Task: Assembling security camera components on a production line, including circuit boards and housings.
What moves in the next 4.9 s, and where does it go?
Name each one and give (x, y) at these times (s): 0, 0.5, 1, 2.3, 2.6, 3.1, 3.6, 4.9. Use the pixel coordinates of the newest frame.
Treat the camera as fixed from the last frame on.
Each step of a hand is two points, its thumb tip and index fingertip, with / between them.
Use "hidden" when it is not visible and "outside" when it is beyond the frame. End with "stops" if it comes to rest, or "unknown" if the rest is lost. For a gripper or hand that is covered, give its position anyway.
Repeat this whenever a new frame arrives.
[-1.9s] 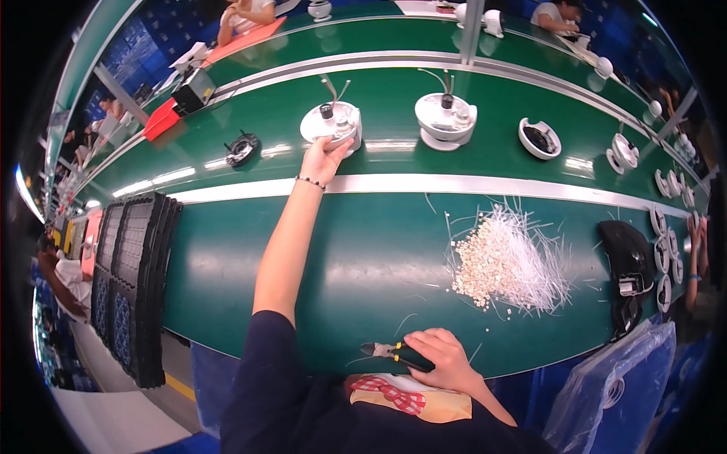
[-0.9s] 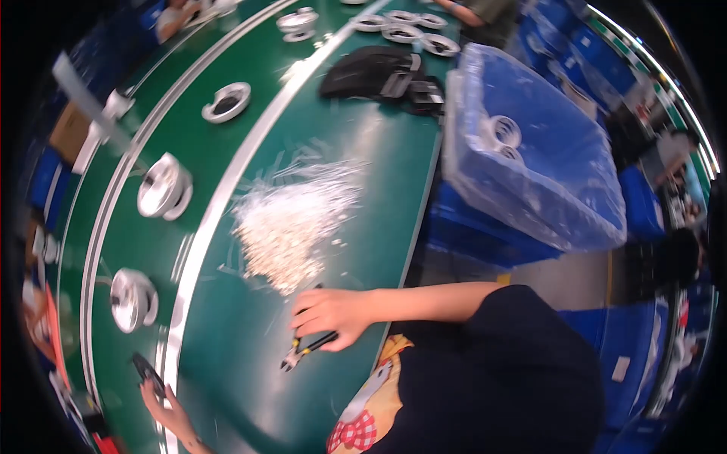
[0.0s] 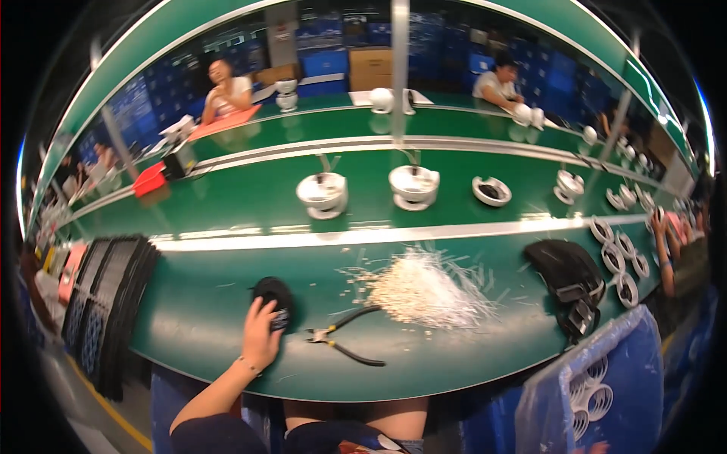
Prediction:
round black circuit board assembly: (274, 304) (285, 300) (283, 304) (288, 299) (291, 302) (287, 301) (306, 305) hidden
stack of white housing rings: (584, 422) (584, 422) (584, 422) (584, 422) (584, 422) (584, 422) (584, 422) (559, 424)
left hand: (279, 330)/(279, 315) (305, 328)/(299, 312) (301, 332)/(295, 315) (299, 327)/(298, 311) (303, 333)/(302, 316) (300, 330)/(298, 313) (292, 320)/(293, 304) (286, 314)/(279, 298)
right hand: (552, 450)/(576, 443) (425, 407)/(416, 414) (396, 402)/(386, 412) (414, 418)/(398, 426) (410, 398)/(394, 407) unknown

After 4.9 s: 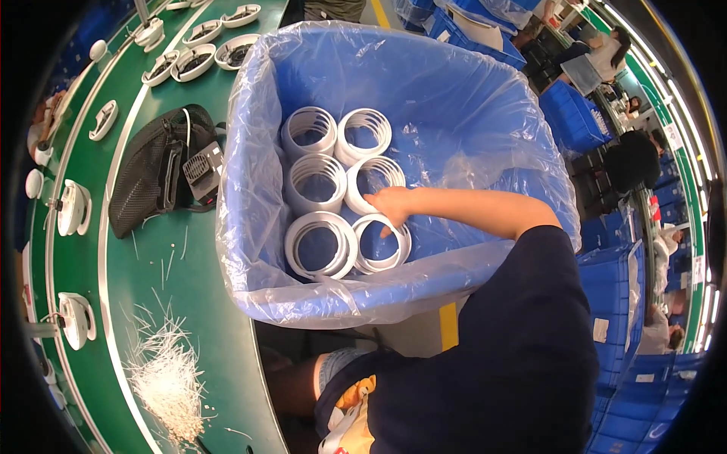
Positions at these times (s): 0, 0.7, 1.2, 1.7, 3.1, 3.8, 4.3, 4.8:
stack of white housing rings: (376, 184) (382, 180) (377, 184) (382, 178) (101, 259) (118, 239) (104, 253) (100, 259)
stack of white housing rings: (378, 243) (388, 238) (381, 239) (393, 229) (160, 207) (183, 210) (182, 217) (176, 239)
right hand: (388, 237)/(371, 204) (394, 229)/(381, 204) (381, 219)/(374, 205) (382, 218)/(381, 200) (110, 236)/(99, 221) (144, 213)/(128, 214) (148, 225)/(130, 232) (151, 240)/(132, 245)

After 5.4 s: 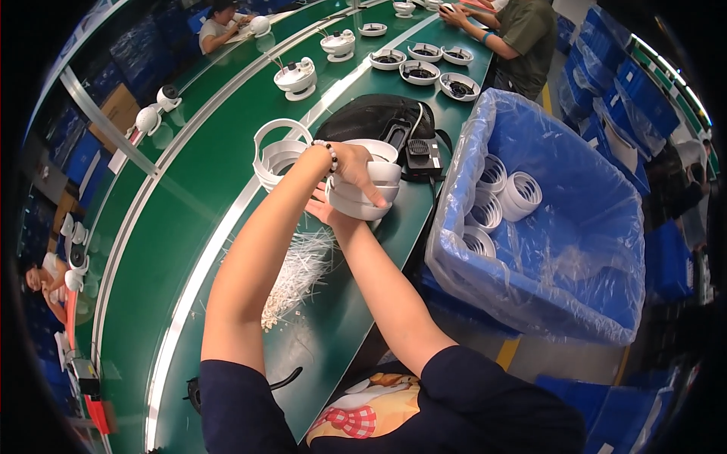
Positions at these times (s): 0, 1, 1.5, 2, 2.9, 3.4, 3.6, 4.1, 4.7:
stack of white housing rings: (366, 179) (347, 162) (335, 145) (347, 159) stops
stack of white housing rings: (520, 194) (520, 194) (520, 194) (520, 194) (518, 198) (536, 200) (563, 195) (387, 274) (407, 203)
left hand: (382, 208)/(366, 183) (354, 214)/(356, 191) (347, 195)/(347, 176) (347, 203)/(343, 185) (340, 382)/(316, 362) (320, 391)/(287, 377) (312, 393)/(281, 382) (310, 396)/(287, 385) (311, 399)/(291, 389)
right hand: (345, 166)/(319, 170) (337, 154)/(346, 141) (354, 201)/(347, 192) (510, 351)/(511, 348) (507, 226)/(513, 215) (523, 229)/(531, 203) (552, 213)/(560, 192) (415, 279)/(412, 268) (429, 221)/(395, 229)

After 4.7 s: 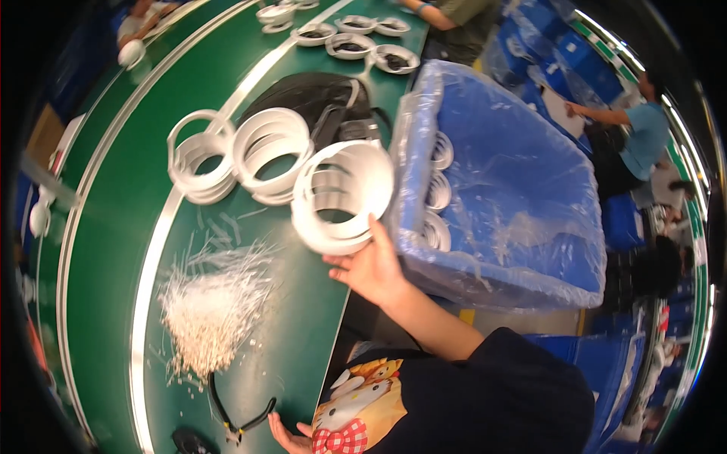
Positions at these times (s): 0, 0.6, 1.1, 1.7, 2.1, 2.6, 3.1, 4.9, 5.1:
stack of white housing rings: (437, 190) (437, 190) (437, 190) (415, 191) (413, 190) (416, 192) (418, 194) (495, 166) (499, 148)
stack of white housing rings: (434, 233) (434, 233) (434, 233) (401, 240) (399, 241) (395, 241) (403, 241) (456, 211) (560, 217)
left hand: (293, 425)/(270, 421) (292, 425)/(268, 419) (294, 421)/(270, 412) (286, 419)/(264, 408) (296, 413)/(270, 405) (293, 404)/(273, 401) (295, 405)/(275, 400) (295, 415)/(268, 405) (292, 422)/(261, 418)
right hand: (371, 215)/(332, 228) (341, 245)/(334, 225) (466, 356)/(416, 328) (405, 237)/(412, 216) (404, 231)/(401, 205) (398, 228)/(400, 206) (407, 232)/(410, 221) (474, 196)/(481, 187) (531, 221)/(543, 186)

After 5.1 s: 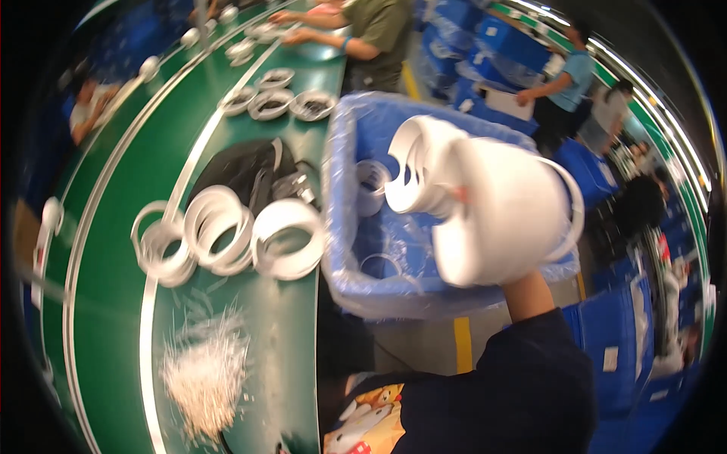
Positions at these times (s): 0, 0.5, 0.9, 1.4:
stack of white housing rings: (423, 165) (220, 343) (166, 311) (151, 297)
stack of white housing rings: (503, 212) (385, 363) (248, 291) (225, 291)
left hand: outside outside (200, 367)/(161, 326) (176, 329)/(167, 293)
right hand: (472, 225)/(476, 188) (339, 345)/(300, 309) (208, 302)/(182, 275) (191, 302)/(166, 284)

